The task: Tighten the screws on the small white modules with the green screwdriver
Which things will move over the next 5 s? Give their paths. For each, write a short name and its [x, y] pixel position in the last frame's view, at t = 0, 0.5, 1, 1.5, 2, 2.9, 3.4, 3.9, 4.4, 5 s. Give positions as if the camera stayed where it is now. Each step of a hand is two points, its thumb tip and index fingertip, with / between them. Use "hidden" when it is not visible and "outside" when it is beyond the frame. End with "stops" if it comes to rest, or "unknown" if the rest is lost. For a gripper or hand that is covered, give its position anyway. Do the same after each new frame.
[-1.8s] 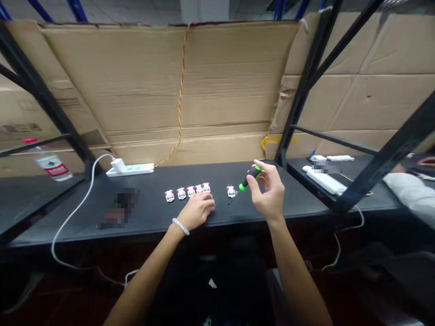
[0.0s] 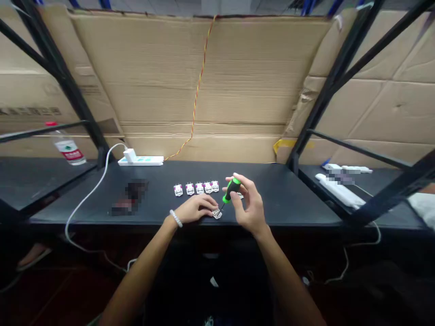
green and black screwdriver: [230, 192] [226, 188] [225, 188] [224, 186] [222, 186] [225, 186] [223, 188] [223, 186] [225, 186] [222, 188]
right hand: [233, 194]/[234, 175] [228, 184]/[223, 170] [221, 183]/[222, 171] [227, 181]/[220, 166] [222, 183]/[219, 170] [225, 182]/[224, 170] [220, 184]/[220, 172] [229, 180]/[222, 168] [226, 178]/[228, 172] [221, 183]/[219, 171]

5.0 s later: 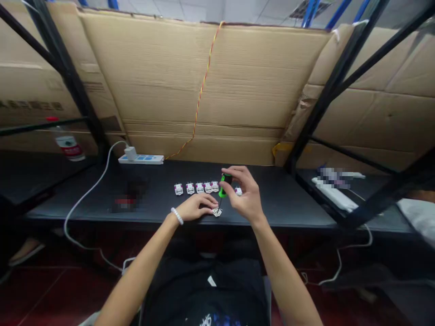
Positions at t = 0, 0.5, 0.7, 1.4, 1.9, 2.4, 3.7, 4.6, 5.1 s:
green and black screwdriver: [224, 187] [224, 185] [226, 187] [225, 187] [228, 189] [227, 186] [244, 185] [264, 182] [271, 183]
left hand: [216, 212]/[218, 211] [216, 212]/[218, 211] [216, 212]/[218, 211] [216, 211]/[218, 211] [216, 212]/[218, 211] [215, 211]/[218, 211] [219, 219]/[224, 212] [219, 218]/[224, 212] [226, 214]/[228, 213]
right hand: [223, 183]/[222, 171] [227, 180]/[223, 167] [223, 181]/[225, 169] [220, 184]/[226, 173] [226, 183]/[228, 173] [231, 183]/[229, 165] [250, 183]/[253, 170] [273, 179]/[279, 166] [278, 179]/[284, 166]

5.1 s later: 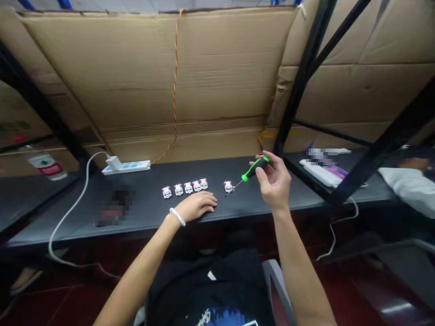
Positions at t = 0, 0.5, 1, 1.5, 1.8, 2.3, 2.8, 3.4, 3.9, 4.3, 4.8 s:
green and black screwdriver: [250, 173] [257, 171] [258, 171] [258, 171] [259, 171] [236, 180] [230, 183] [228, 185] [227, 186] [227, 186] [218, 189]
small white module: [203, 184] hidden hidden hidden [204, 184] [205, 200] [209, 209] stops
left hand: [215, 210]/[218, 209] [221, 196]/[224, 196] [222, 195]/[224, 189] [220, 185]/[222, 175] [201, 192]/[205, 186] [205, 207]/[209, 196] [209, 211]/[212, 207] stops
right hand: [256, 168]/[261, 154] [262, 167]/[268, 152] [265, 166]/[270, 152] [266, 167]/[271, 152] [266, 166]/[272, 152] [238, 177]/[242, 162] [231, 181]/[236, 166] [228, 184]/[234, 168] [226, 185]/[232, 169] [226, 184]/[232, 169] [213, 185]/[218, 172]

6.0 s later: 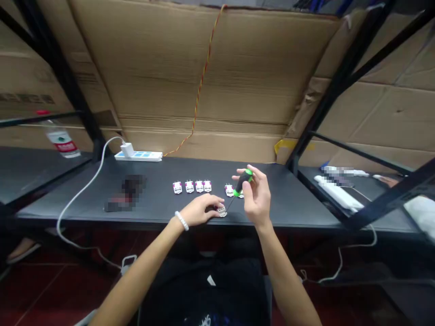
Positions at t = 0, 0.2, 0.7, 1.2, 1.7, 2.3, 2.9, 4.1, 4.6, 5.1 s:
right hand: [244, 184]/[247, 166] [234, 185]/[244, 170] [243, 182]/[248, 169] [249, 183]/[247, 168] [244, 186]/[246, 171] [241, 186]/[245, 172] [241, 187]/[247, 172] [250, 183]/[249, 166] [246, 186]/[248, 167] [242, 184]/[249, 168]

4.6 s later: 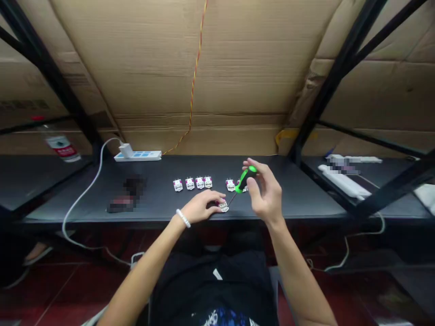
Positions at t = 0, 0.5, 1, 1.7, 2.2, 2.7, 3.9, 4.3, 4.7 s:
right hand: [246, 179]/[247, 160] [242, 178]/[248, 161] [246, 178]/[247, 158] [247, 178]/[248, 158] [249, 179]/[247, 158] [241, 180]/[247, 161] [250, 177]/[254, 155] stops

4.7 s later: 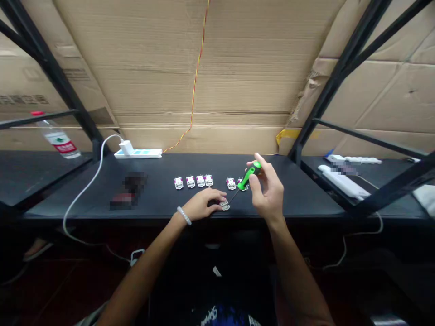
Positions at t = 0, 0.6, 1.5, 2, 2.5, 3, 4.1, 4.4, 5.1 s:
small white module: [225, 205] [225, 205] [225, 205] [223, 205] [220, 203] hidden hidden hidden [215, 201]
left hand: [224, 208]/[226, 203] [224, 208]/[226, 203] [224, 209]/[226, 203] [225, 210]/[225, 204] [223, 206]/[224, 209] [222, 202]/[222, 207] [220, 201]/[220, 205] [223, 200]/[221, 205] [215, 197]/[222, 195]
right hand: [251, 176]/[254, 154] [242, 181]/[247, 158] [241, 180]/[246, 161] [251, 177]/[257, 152] [254, 176]/[260, 152] [255, 176]/[262, 152] [255, 177]/[258, 153] [255, 177]/[258, 153] [256, 176]/[261, 152]

